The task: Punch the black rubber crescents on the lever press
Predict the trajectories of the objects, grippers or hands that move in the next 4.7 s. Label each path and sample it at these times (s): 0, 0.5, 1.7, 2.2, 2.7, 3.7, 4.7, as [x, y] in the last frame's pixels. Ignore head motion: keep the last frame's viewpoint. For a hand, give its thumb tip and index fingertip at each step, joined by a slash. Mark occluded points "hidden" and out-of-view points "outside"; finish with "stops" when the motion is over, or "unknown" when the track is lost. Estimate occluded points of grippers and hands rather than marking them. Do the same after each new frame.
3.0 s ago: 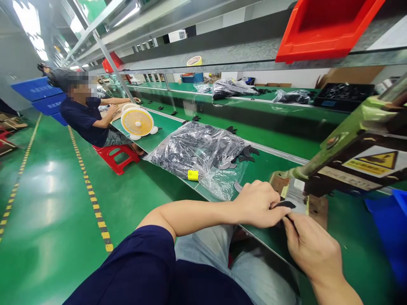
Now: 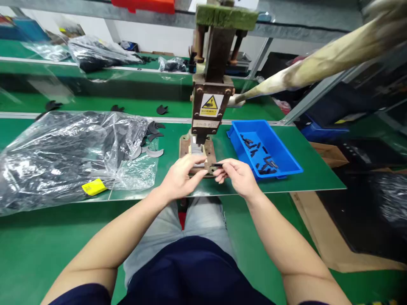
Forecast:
tape-wrapped press lever: [318, 64] [318, 64] [318, 64] [330, 61] [252, 142] [246, 139] [247, 138]
small black clip: [217, 164] [201, 171] [194, 154] [200, 148] [200, 149] [197, 147] hidden
black rubber crescent: hidden hidden hidden hidden hidden [165, 147] [194, 152]
left hand: [205, 172]/[207, 160] [200, 182]/[202, 176] [199, 164]/[195, 158] [193, 148]/[194, 147] [195, 152]/[197, 152] [163, 149]/[167, 142] [199, 147]/[191, 147]
right hand: [224, 162]/[216, 166] [207, 173]/[201, 177] [220, 158]/[215, 156] outside/[308, 27] [242, 164]/[248, 171] [240, 165]/[243, 170] [241, 167]/[243, 170]

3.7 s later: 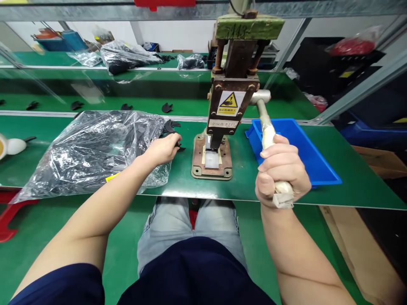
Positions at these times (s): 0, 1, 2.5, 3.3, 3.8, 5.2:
black rubber crescent: [179, 147] [207, 154] [210, 150] stops
black rubber crescent: hidden hidden [174, 132] [188, 145] [187, 151] [202, 146]
left hand: [177, 149]/[181, 141] [214, 148]/[205, 148] [175, 135]/[168, 134] [181, 147]/[182, 145] [187, 152]/[187, 149] [207, 147]/[200, 148]

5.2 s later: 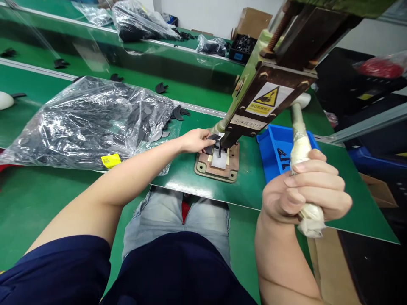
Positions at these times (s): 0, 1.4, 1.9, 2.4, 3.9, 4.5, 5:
tape-wrapped press lever: [303, 156] outside outside stops
black rubber crescent: [220, 149] [218, 148] [214, 179] [207, 175] [202, 93] stops
black rubber crescent: [212, 142] [209, 147] [202, 172] [198, 171] hidden hidden hidden
left hand: [217, 144]/[210, 143] [217, 144]/[206, 146] [213, 173]/[198, 173] [207, 164]/[197, 162] [202, 112]/[197, 111] [177, 160]/[173, 152] [178, 161]/[175, 155]
right hand: [296, 192]/[294, 195] outside [206, 175]/[211, 173] [211, 179]/[209, 173] [300, 182]/[299, 174] [277, 189]/[277, 179] [272, 180]/[268, 158]

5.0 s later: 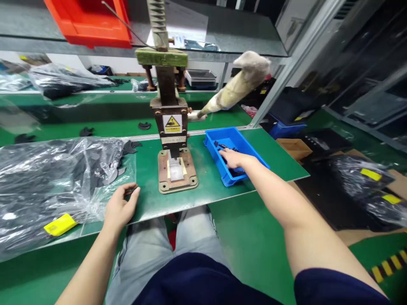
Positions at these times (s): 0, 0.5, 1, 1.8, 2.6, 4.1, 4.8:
tape-wrapped press lever: [231, 91] [231, 91] [231, 91] [231, 91] [231, 114] [208, 148] [209, 149]
small black clip: hidden [231, 151] [192, 169] [175, 190] [175, 162] stops
black rubber crescent: hidden hidden hidden hidden hidden [135, 147] [153, 166]
left hand: [140, 188]/[136, 184] [137, 186]/[137, 184] [170, 182]/[170, 171] [178, 192]/[175, 194] [172, 163]/[174, 164] [137, 153]/[132, 152] [156, 169]/[154, 170]
right hand: [225, 169]/[217, 154] [232, 156]/[231, 155] [198, 167]/[198, 166] [179, 189]/[176, 188] [220, 112]/[224, 99] [207, 180]/[211, 182] [207, 179]/[210, 182]

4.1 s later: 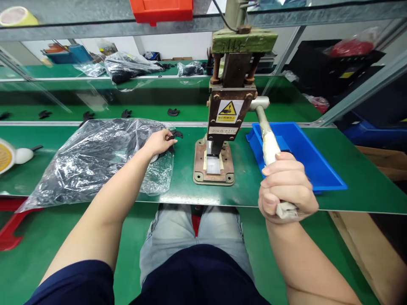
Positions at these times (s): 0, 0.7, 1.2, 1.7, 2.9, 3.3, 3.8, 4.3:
black rubber crescent: [176, 135] [191, 157] [206, 158] [209, 157] stops
black rubber crescent: hidden hidden hidden hidden hidden hidden [172, 135] [200, 154]
left hand: [176, 141]/[172, 139] [192, 160]/[190, 160] [213, 153]/[203, 155] [215, 156]/[209, 155] [170, 147]/[174, 138] [165, 142]/[171, 136] [173, 138]/[174, 134] [205, 151]/[197, 154]

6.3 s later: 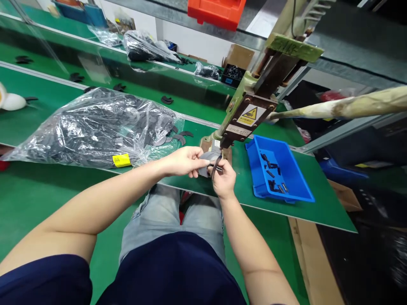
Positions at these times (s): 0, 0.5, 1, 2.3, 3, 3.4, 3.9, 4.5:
black rubber crescent: [216, 166] [207, 165] [209, 164] [206, 109] stops
black rubber crescent: [206, 162] [199, 162] [202, 173] hidden hidden hidden hidden hidden
small black clip: hidden hidden hidden hidden [279, 166] [233, 177] [225, 182] [222, 179]
left hand: [216, 164]/[201, 164] [208, 160]/[196, 159] [210, 166]/[199, 163] [193, 158]/[193, 153] [187, 158]/[185, 154] [227, 178]/[228, 171] [221, 186]/[222, 182] [223, 187]/[217, 180]
right hand: [208, 167]/[210, 165] [208, 170]/[207, 168] [208, 174]/[207, 172] [262, 184]/[259, 172] [289, 167]/[280, 169] [239, 181]/[238, 178] [226, 188]/[228, 181] [227, 185]/[224, 174]

